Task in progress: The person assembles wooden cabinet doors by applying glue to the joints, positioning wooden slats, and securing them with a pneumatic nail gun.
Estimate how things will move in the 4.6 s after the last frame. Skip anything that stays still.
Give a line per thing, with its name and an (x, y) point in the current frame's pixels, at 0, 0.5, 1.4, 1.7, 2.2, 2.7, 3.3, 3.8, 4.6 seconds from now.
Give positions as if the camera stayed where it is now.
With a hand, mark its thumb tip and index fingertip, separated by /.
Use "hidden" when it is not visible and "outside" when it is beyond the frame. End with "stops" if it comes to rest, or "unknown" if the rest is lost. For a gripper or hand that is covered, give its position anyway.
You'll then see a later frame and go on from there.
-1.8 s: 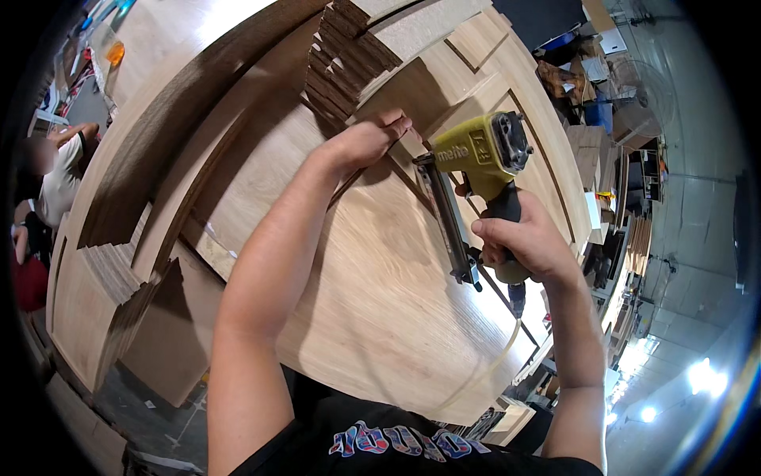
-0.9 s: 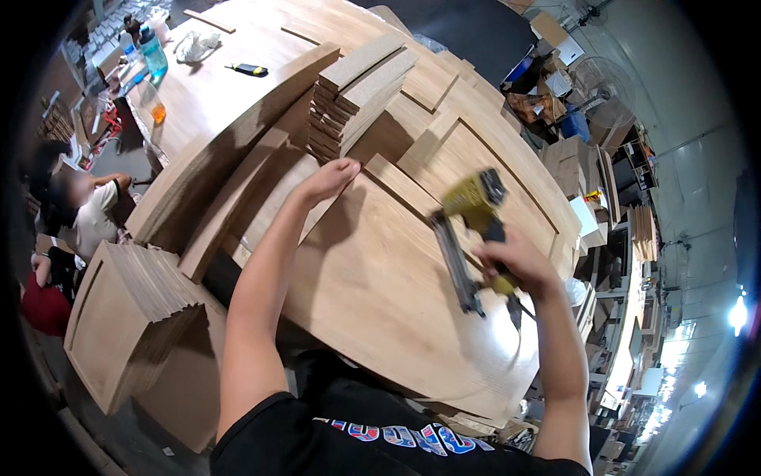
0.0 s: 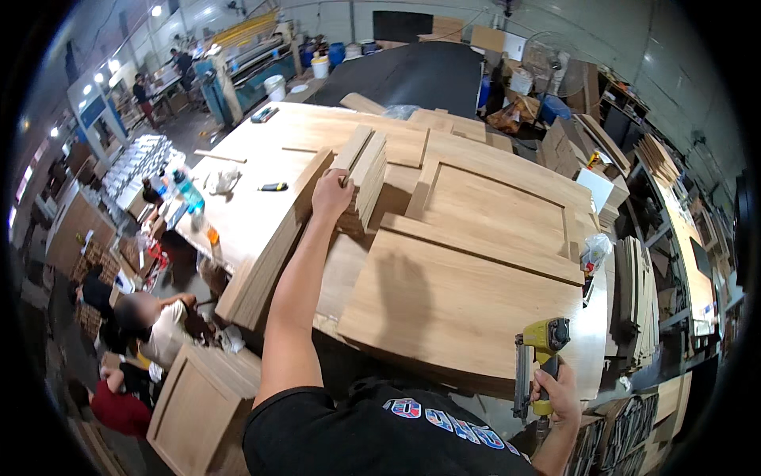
yellow pneumatic nail gun: (542, 357) (492, 363) (493, 356) (480, 332) (448, 268) (431, 250) (425, 237) (415, 233) (412, 235)
short wooden slat: (369, 158) (376, 155) (378, 275) (376, 271) (380, 265) (383, 260) stops
left hand: (352, 182)/(344, 176) (376, 184)/(372, 180) (370, 293)/(349, 273) (388, 272)/(367, 245) (391, 276)/(374, 253) stops
right hand: (537, 372)/(539, 360) (482, 377)/(488, 369) (487, 373)/(489, 364) (476, 351)/(477, 342) (441, 284)/(448, 284) (425, 261)/(432, 266) (415, 256)/(424, 262) (408, 248)/(409, 247) (405, 254)/(412, 256)

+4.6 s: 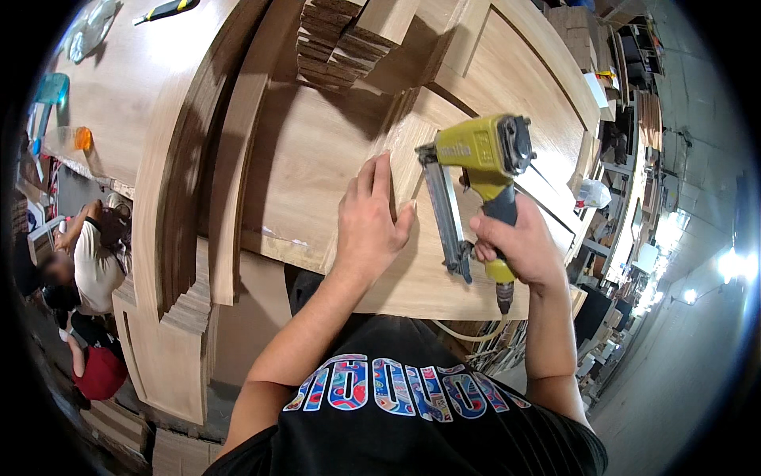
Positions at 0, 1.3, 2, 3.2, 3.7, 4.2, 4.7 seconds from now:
yellow pneumatic nail gun: (482, 178) (471, 207) (529, 314) (541, 397) (552, 388) (553, 391) (565, 369)
short wooden slat: (402, 169) (385, 209) (396, 218) stops
left hand: (408, 204)/(381, 152) (373, 279)/(346, 244) (432, 348)/(453, 310) (510, 387)/(523, 380) (556, 210)/(550, 205) (547, 194)/(542, 190) (577, 317)/(574, 315)
right hand: (471, 224)/(471, 213) (457, 243)/(469, 245) (506, 336)/(507, 330) (537, 398)/(532, 403) (549, 390)/(544, 393) (550, 393)/(546, 395) (563, 370)/(563, 365)

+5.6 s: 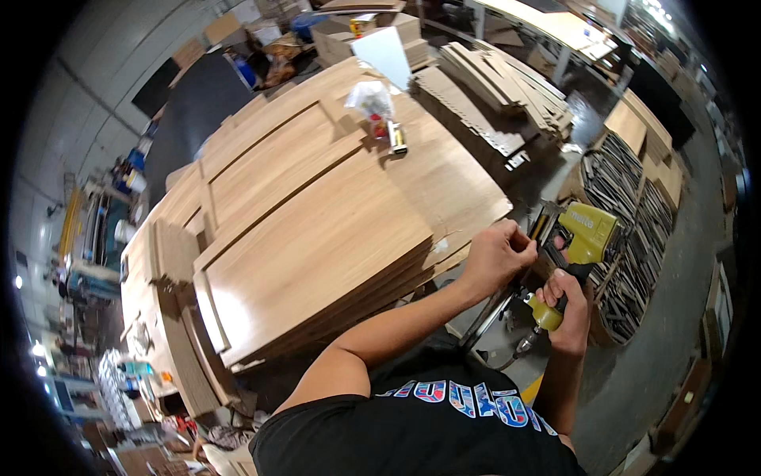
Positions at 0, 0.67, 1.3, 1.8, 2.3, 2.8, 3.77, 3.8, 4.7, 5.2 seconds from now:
yellow pneumatic nail gun: (566, 256) (434, 268) (270, 257) (207, 260) (197, 271) (199, 266) (203, 261) (203, 261) (203, 265) (195, 268)
short wooden slat: (210, 312) (210, 312) (210, 312) (214, 304) (213, 302) (213, 299) stops
strip of nails: (536, 231) (397, 258) hidden hidden hidden hidden hidden hidden hidden hidden
left hand: (532, 246)/(519, 247) (382, 321)/(384, 287) (231, 324)/(262, 280) (229, 313)/(217, 316) (228, 312)/(215, 312) (230, 314)/(217, 312) (223, 287)/(208, 286) stops
right hand: (559, 270)/(557, 244) (443, 264)/(426, 256) (270, 255)/(265, 251) (212, 279)/(218, 273) (201, 287)/(206, 284) (205, 283)/(208, 276) (209, 278)/(212, 273) (208, 278)/(212, 273) (207, 281)/(211, 276) (199, 282)/(206, 279)

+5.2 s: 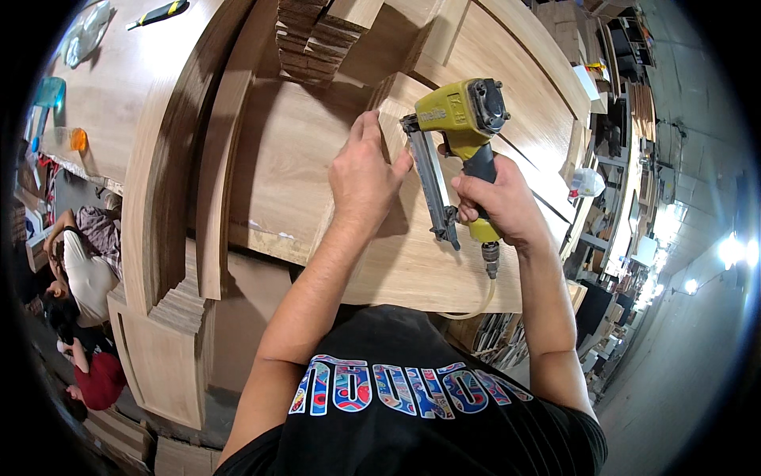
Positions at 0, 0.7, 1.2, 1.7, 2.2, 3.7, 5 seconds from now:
yellow pneumatic nail gun: (459, 140) (453, 128) (454, 166) (454, 179) (449, 173) (408, 282) (544, 335)
short wooden slat: (385, 157) (386, 163) (364, 200) (365, 204) (361, 206) (362, 204) (363, 193)
left hand: (407, 153)/(372, 113) (403, 152)/(370, 113) (360, 267)/(323, 239) (359, 265)/(326, 242) (359, 266)/(326, 242) (362, 268)/(329, 241) (313, 22)/(297, 18)
right hand: (454, 180)/(455, 180) (453, 170)/(454, 160) (450, 205)/(460, 204) (450, 224)/(450, 209) (446, 216)/(441, 195) (414, 320)/(409, 298) (535, 344)/(539, 336)

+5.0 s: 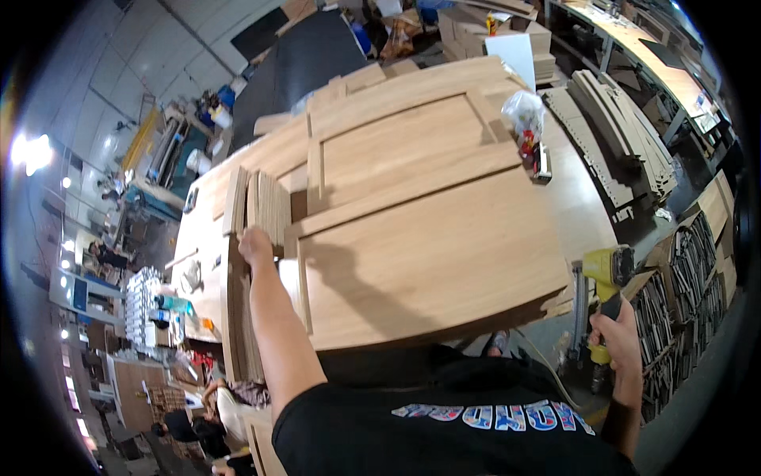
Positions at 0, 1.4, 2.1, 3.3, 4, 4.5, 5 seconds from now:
yellow pneumatic nail gun: (604, 295) (555, 252) (582, 244) (626, 190) (609, 182) (610, 189) (589, 179)
short wooden slat: (253, 200) (255, 195) (353, 176) (523, 219) (528, 219) stops
left hand: (259, 231)/(255, 233) (263, 219)/(253, 221) (356, 200)/(344, 198) (535, 212)/(507, 183) (535, 210)/(510, 182) (533, 211)/(507, 181) (539, 207)/(512, 179)
right hand: (596, 317)/(598, 302) (552, 276)/(556, 271) (577, 270)/(581, 262) (626, 212)/(627, 208) (611, 206)/(612, 202) (612, 210)/(612, 209) (596, 202)/(592, 198)

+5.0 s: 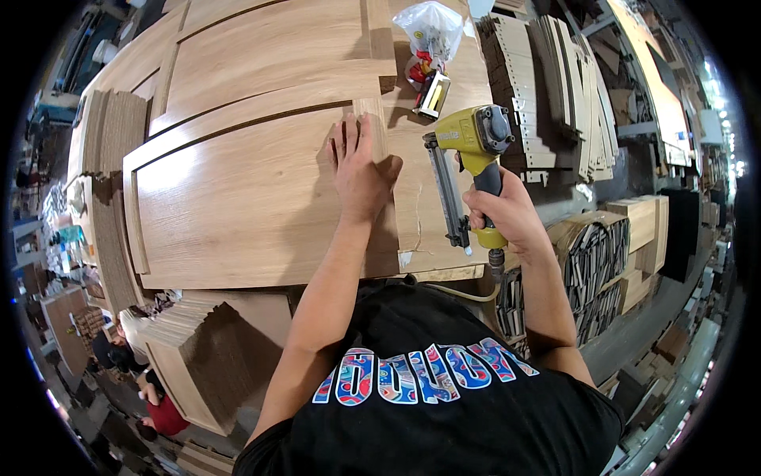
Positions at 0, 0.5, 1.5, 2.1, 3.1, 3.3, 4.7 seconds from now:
yellow pneumatic nail gun: (471, 159) (452, 128) (457, 173) stops
left hand: (394, 159)/(364, 116) (398, 159)/(368, 115) (389, 160)/(356, 117) (388, 163)/(357, 119) (384, 164)/(355, 121) (383, 163)/(354, 121) (386, 242)/(365, 201)
right hand: (466, 195)/(466, 183) (452, 160)/(454, 154) (404, 121)/(416, 99) (365, 82)/(362, 84) (372, 106)/(366, 79) (371, 105)/(366, 79) (362, 98)/(366, 76)

